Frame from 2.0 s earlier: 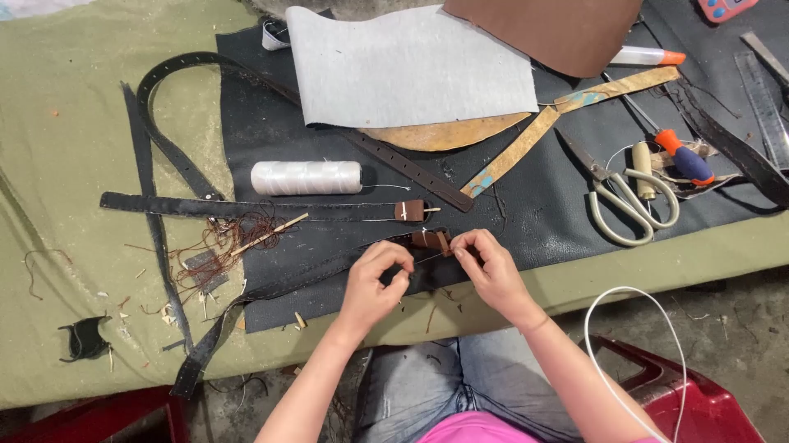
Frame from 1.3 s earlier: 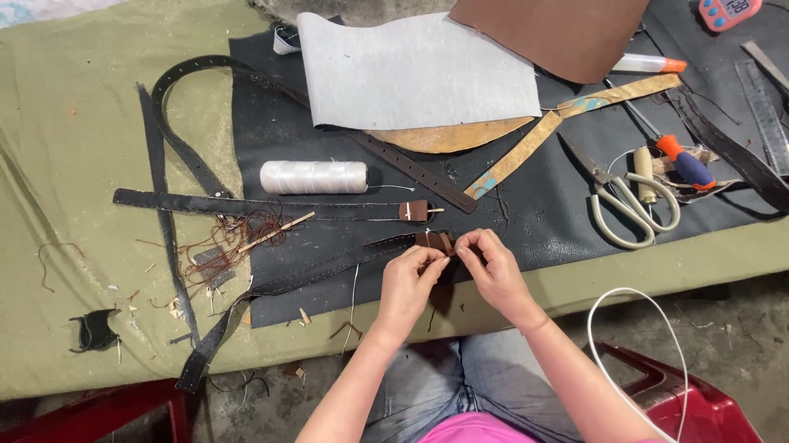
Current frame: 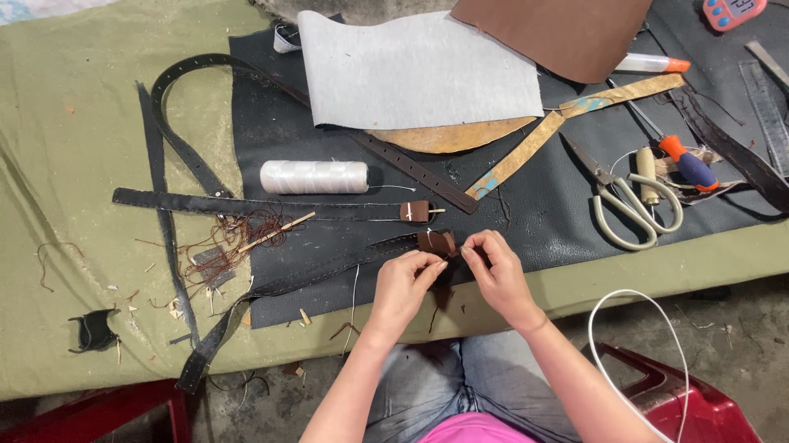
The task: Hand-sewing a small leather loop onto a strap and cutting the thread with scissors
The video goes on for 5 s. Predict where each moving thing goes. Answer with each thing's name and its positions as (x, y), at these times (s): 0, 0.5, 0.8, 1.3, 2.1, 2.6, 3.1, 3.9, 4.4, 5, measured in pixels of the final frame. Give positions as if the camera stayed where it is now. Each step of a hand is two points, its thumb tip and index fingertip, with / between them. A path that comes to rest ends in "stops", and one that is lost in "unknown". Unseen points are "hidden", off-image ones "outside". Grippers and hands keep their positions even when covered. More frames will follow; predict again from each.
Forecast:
needle with brown thread: (454, 256) (460, 248) (460, 246) (455, 245) (448, 243) (491, 227) (473, 245) (446, 272) (452, 252) (448, 236)
left hand: (441, 264)/(444, 269) (456, 249)/(457, 259) (440, 248)/(457, 249) (448, 251)/(454, 242) (448, 258)/(450, 254) (450, 260)/(451, 257) (437, 249)/(436, 251) (442, 253)/(438, 243) (444, 257)/(444, 249) (449, 246)/(444, 254)
right hand: (465, 246)/(467, 252) (465, 245)/(468, 249) (465, 247)/(468, 251) (459, 246)/(462, 250) (453, 240)/(453, 240) (496, 221)/(492, 221) (533, 354)/(539, 356) (450, 267)/(468, 259) (462, 255)/(455, 247) (458, 235)/(447, 234)

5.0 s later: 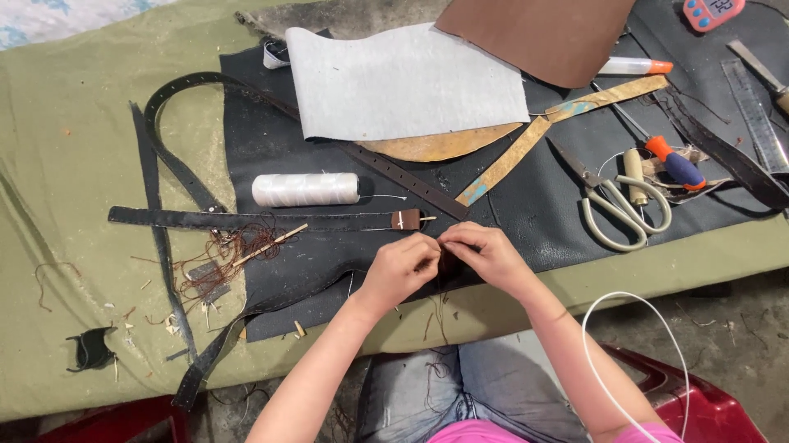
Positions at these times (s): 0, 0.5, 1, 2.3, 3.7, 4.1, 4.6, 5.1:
needle with brown thread: (440, 244) (441, 248) (441, 245) (454, 236) (494, 223) (480, 228) (465, 234) (451, 239)
left hand: (440, 254)/(436, 263) (433, 244)/(433, 252) (432, 244)/(438, 244) (431, 249)/(432, 250) (431, 255)/(431, 255) (427, 256)/(431, 258) (417, 263)/(423, 253) (443, 249)/(434, 244)
right hand: (450, 243)/(439, 242) (447, 252)/(438, 249) (445, 248)/(437, 244) (463, 231)/(466, 227) (552, 164)/(540, 164) (642, 170)/(656, 151) (511, 221)/(517, 195) (459, 242)/(460, 237)

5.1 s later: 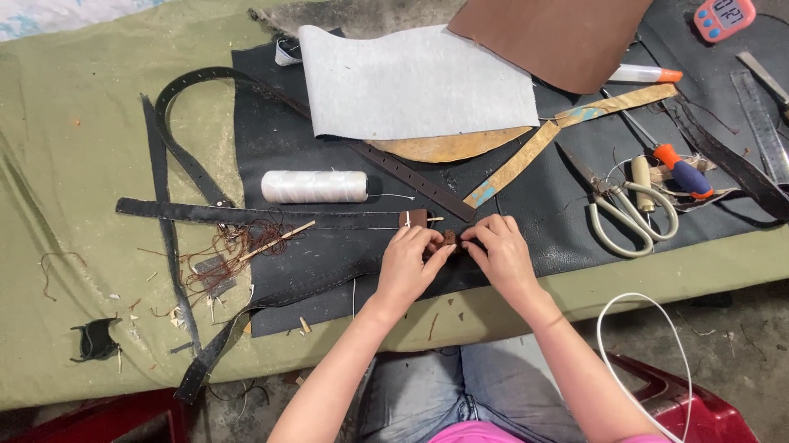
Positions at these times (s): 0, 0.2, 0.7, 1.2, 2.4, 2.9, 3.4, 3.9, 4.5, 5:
scissors with pale handles: (610, 198) (610, 198) (610, 198) (610, 198) (610, 198) (610, 198) (610, 198) (618, 216) (625, 243) (620, 232)
needle with brown thread: (459, 240) (461, 243) (466, 251) (463, 251) (507, 232) (508, 234) (509, 235) (511, 203) (458, 133) (450, 162)
left hand: (450, 250)/(442, 244) (445, 244)/(444, 250) (441, 254)/(435, 263) (440, 257)/(437, 257) (438, 250)/(443, 253) (435, 252)/(441, 251) (457, 242)/(453, 227) (506, 215)/(509, 225) (468, 158)/(470, 116) (422, 250)/(427, 236)
right hand: (466, 244)/(467, 238) (466, 243)/(469, 244) (483, 227)/(493, 234) (484, 233)/(489, 242) (518, 227)/(514, 235) (503, 248)/(507, 241) (749, 294)/(746, 284) (630, 244)/(637, 227) (616, 270)/(642, 245) (630, 419)/(637, 433)

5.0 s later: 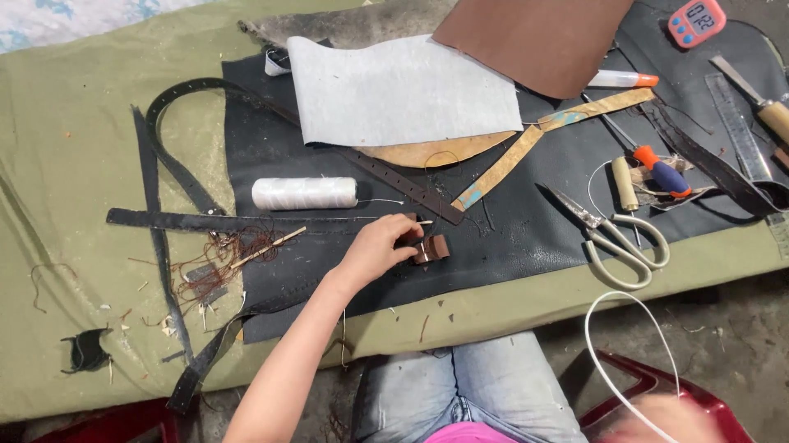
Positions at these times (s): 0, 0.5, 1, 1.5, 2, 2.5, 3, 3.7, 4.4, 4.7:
black strap with brown leather loop: (293, 294) (293, 291) (291, 283) (287, 275) (281, 280) (278, 283) (278, 300) stops
needle with brown thread: (438, 166) (446, 204) (454, 237) (446, 243) (445, 228) (435, 230) (422, 226) (416, 224) (433, 265) (439, 218)
left hand: (414, 254)/(418, 239) (435, 249)/(442, 237) (439, 253)/(442, 245) (428, 260)/(442, 246) (432, 251)/(445, 240) (425, 231)/(430, 222) (420, 222)/(422, 211) (417, 219)/(417, 211) (412, 218)/(414, 209) (427, 233)/(428, 219)
right hand: (623, 415)/(630, 429) (454, 238)/(447, 230) (466, 242)/(459, 244) (459, 238)/(452, 242) (450, 228)/(449, 223) (443, 231)/(443, 228) (421, 237)/(425, 222) (411, 239)/(413, 219) (442, 269)/(436, 274) (450, 217)/(443, 215)

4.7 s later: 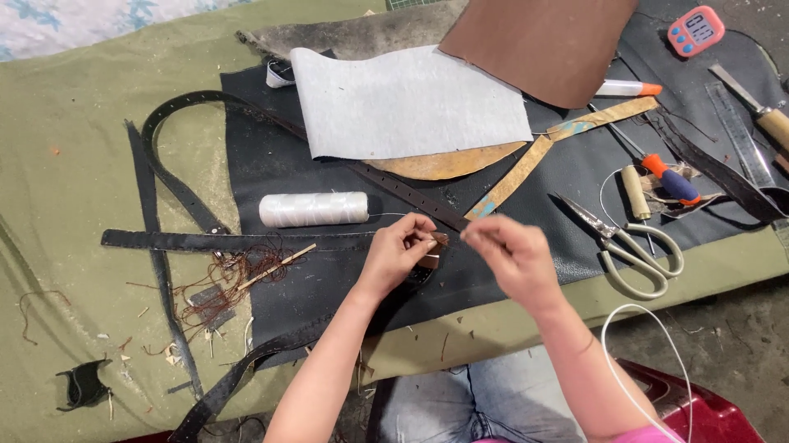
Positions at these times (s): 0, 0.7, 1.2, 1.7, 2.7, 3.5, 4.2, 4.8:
needle with brown thread: (461, 236) (478, 120) (461, 190) (448, 248) (436, 240) (445, 252) (476, 209) (464, 234)
right hand: (471, 234)/(464, 233) (484, 114)/(489, 115) (501, 188)/(506, 175) (448, 254)/(448, 244) (443, 251)/(442, 238) (459, 255)/(456, 262) (485, 209)/(480, 206) (474, 234)/(469, 243)

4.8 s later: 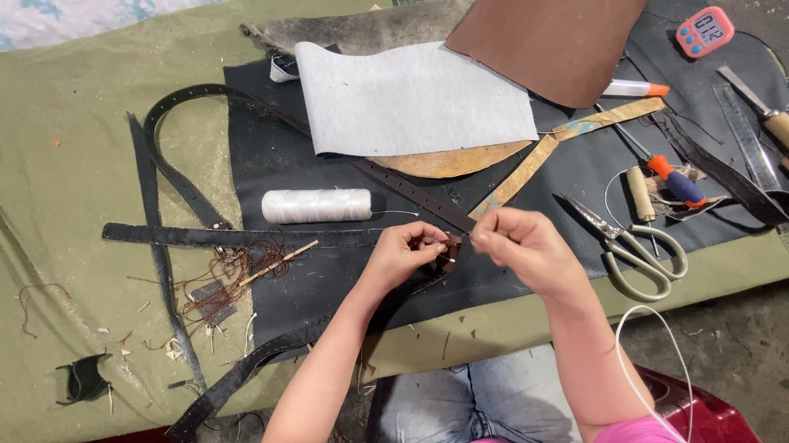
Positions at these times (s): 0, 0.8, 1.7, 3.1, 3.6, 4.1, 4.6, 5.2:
needle with brown thread: (470, 235) (501, 203) (542, 155) (444, 251) (441, 250) (440, 250) (443, 269) (450, 275)
left hand: (440, 252)/(442, 241) (441, 249)/(447, 235) (448, 255)/(450, 232) (445, 244)/(429, 233) (439, 241)/(421, 232) (444, 246)/(428, 233) (444, 239)/(433, 215) (442, 237)/(432, 205)
right hand: (480, 235)/(474, 244) (535, 202)/(511, 203) (577, 135)/(556, 142) (448, 273)/(441, 241) (442, 256)/(435, 241) (439, 257)/(441, 252) (450, 269)/(446, 276) (462, 277)/(453, 279)

